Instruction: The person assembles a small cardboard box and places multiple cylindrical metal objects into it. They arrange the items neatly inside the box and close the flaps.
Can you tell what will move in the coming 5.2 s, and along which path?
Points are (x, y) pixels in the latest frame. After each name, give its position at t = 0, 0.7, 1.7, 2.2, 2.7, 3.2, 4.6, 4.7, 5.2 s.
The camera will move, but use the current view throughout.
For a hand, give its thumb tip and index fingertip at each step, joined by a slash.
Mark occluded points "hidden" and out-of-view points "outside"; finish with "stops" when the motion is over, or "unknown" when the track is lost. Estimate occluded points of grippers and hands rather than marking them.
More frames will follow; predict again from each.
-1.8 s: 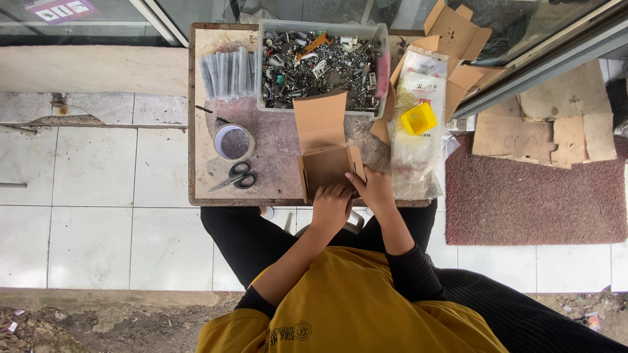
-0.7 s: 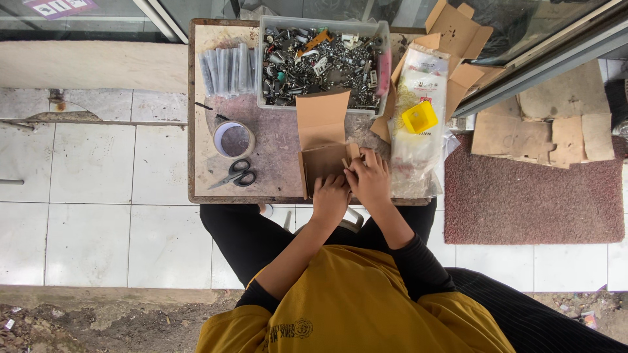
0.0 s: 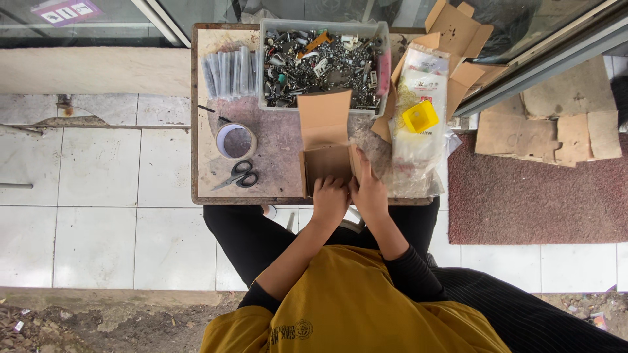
left hand: (350, 191)/(346, 194) (305, 181)/(301, 182) (306, 178)/(308, 152) (312, 174)/(293, 151) (314, 171)/(296, 152) (302, 170)/(301, 160) (286, 156)/(274, 136) (238, 127)/(234, 113) (220, 72)/(204, 76)
right hand: (355, 180)/(358, 146) (354, 179)/(355, 149) (350, 180)/(347, 152) (345, 175)/(358, 149) (344, 176)/(356, 150) (365, 172)/(362, 158) (358, 172)/(370, 150) (366, 173)/(368, 156) (357, 179)/(350, 167)

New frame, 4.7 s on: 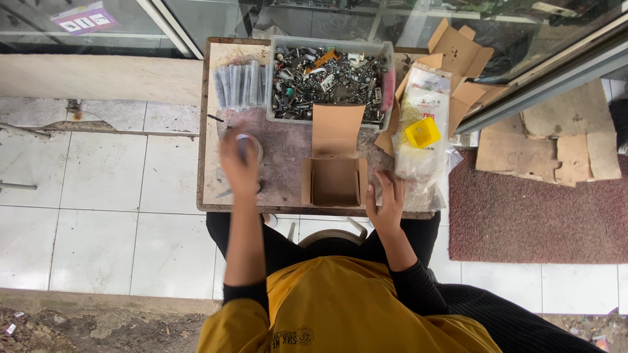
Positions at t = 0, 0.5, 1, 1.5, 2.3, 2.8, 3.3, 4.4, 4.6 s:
wrapped silver metal cylinder: hidden hidden hidden hidden hidden (249, 128) (312, 176) (317, 180) (317, 181)
wrapped silver metal cylinder: hidden hidden hidden hidden hidden (244, 132) (305, 185) (291, 190) (293, 190)
wrapped silver metal cylinder: hidden hidden hidden hidden hidden (240, 134) (301, 190) (287, 192) (289, 192)
wrapped silver metal cylinder: hidden hidden hidden hidden hidden (235, 136) (297, 194) (283, 194) (285, 194)
left hand: (249, 137)/(245, 123) (232, 84)/(217, 87) (234, 83)/(220, 83) (236, 80)/(226, 86) (226, 79)/(221, 88) (237, 117)/(240, 115) (307, 168)/(307, 170) (307, 191)/(299, 186) (307, 191)/(301, 186)
right hand: (372, 186)/(374, 169) (363, 191)/(357, 179) (363, 176)/(366, 159) (363, 176)/(368, 160) (365, 176)/(371, 159) (349, 166)/(344, 162) (318, 176)/(314, 169) (321, 181)/(324, 168) (319, 183)/(322, 167)

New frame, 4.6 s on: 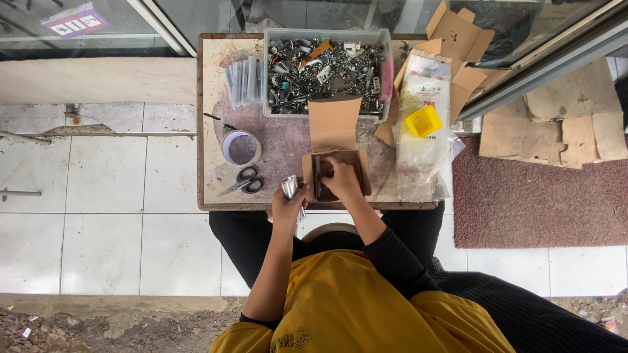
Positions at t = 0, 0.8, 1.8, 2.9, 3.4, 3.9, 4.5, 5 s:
wrapped silver metal cylinder: (293, 187) (301, 187) (305, 193) (321, 177) stops
wrapped silver metal cylinder: (289, 189) (298, 188) (300, 201) (296, 197) (296, 198) (300, 196) (317, 189) (332, 176)
wrapped silver metal cylinder: (286, 191) (295, 189) (294, 204) (292, 198) (292, 200) (295, 201) (308, 200) (302, 202)
left hand: (308, 187)/(302, 182) (317, 186)/(311, 186) (303, 196)/(299, 173) (307, 188)/(305, 185) (305, 187)/(302, 183) (288, 184)/(294, 172) (298, 185)/(305, 169) (285, 184)/(299, 179)
right hand: (320, 178)/(322, 162) (321, 182)/(321, 163) (307, 200)/(307, 184) (323, 179)/(327, 162) (324, 180)/(327, 161) (309, 195)/(306, 185) (321, 191)/(317, 191) (336, 183)/(340, 178)

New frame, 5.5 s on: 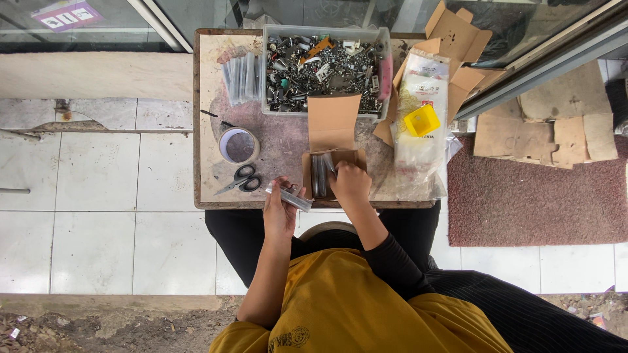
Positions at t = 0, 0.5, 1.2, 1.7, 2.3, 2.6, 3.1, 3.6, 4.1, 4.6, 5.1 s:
wrapped silver metal cylinder: (290, 198) (291, 199) (306, 201) (339, 171) (337, 173) stops
left hand: (272, 183)/(285, 179) (275, 182)/(287, 180) (298, 188)/(302, 186) (318, 185)/(318, 181) (311, 185)/(305, 171) (317, 191)/(310, 183) (315, 192)/(309, 183) (309, 176)/(301, 170) (245, 84)/(227, 77) (251, 80)/(230, 70) (230, 69)/(222, 73)
right hand: (331, 176)/(339, 174) (329, 175)/(337, 178) (304, 206)/(308, 198) (337, 182)/(349, 180) (340, 180)/(345, 175) (335, 177)/(341, 166) (336, 179)/(339, 162) (338, 181)/(342, 168) (344, 175)/(340, 169) (378, 163)/(370, 159) (376, 164)/(368, 161)

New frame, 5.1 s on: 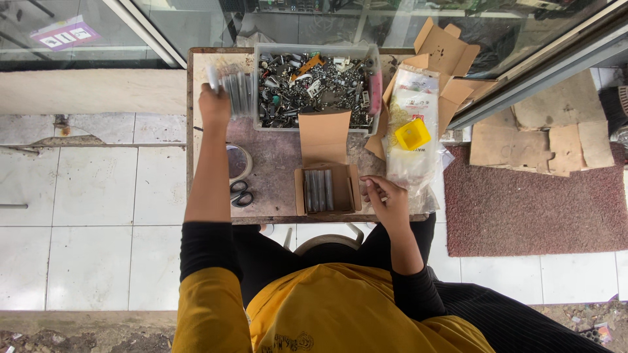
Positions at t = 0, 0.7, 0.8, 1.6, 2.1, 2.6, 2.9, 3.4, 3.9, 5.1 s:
wrapped silver metal cylinder: (217, 81) (305, 183) (309, 187) (339, 180) (339, 183) (334, 190) (334, 190) (334, 193) (335, 194) hidden
wrapped silver metal cylinder: (214, 81) (296, 185) (301, 190) (297, 202) (293, 205) (293, 204) (293, 204) (294, 205) (294, 205) (341, 191)
wrapped silver metal cylinder: (211, 82) (287, 186) (293, 191) (287, 202) (283, 204) (282, 203) (282, 204) (283, 204) (284, 205) (314, 203)
left hand: (225, 88)/(217, 91) (300, 178)/(313, 162) (305, 183)/(314, 166) (301, 194)/(303, 175) (297, 198)/(297, 180) (296, 199)/(297, 181) (297, 198)/(298, 181) (297, 199)/(299, 181) (297, 200)/(300, 182) (326, 206)/(333, 193)
right hand: (369, 182)/(361, 179) (312, 188)/(311, 181) (311, 190)/(313, 182) (342, 186)/(343, 178) (343, 193)/(350, 194) (345, 192)/(346, 196) (345, 191)/(345, 195) (344, 189)/(346, 194) (345, 199)/(345, 204) (351, 176)/(347, 169)

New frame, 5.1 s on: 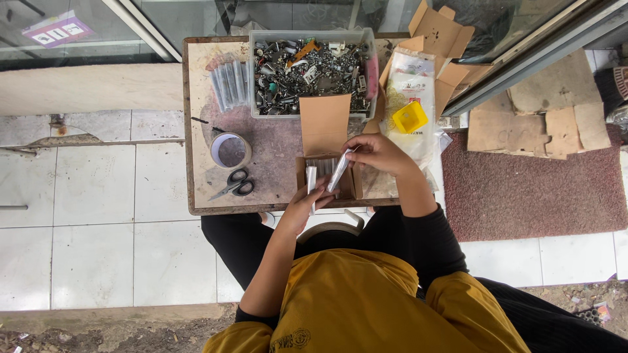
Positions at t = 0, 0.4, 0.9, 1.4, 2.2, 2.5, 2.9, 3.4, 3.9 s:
wrapped silver metal cylinder: (312, 185) (315, 184) (342, 197) (346, 198) (346, 201) (346, 202) (333, 180) (350, 164) (348, 177)
left hand: (324, 187)/(330, 176) (323, 189)/(326, 176) (333, 203)/(343, 187) (334, 204)/(343, 188) (334, 207)/(345, 192) (333, 208)/(343, 193) (336, 184)/(343, 179) (342, 184)/(347, 173) (340, 186)/(341, 176)
right hand: (348, 157)/(344, 150) (351, 160)/(347, 158) (343, 164)/(343, 166) (337, 166)/(339, 166) (352, 190)/(353, 184) (352, 190)/(352, 186) (343, 183)/(340, 163) (353, 151)/(351, 143) (343, 169)/(345, 160)

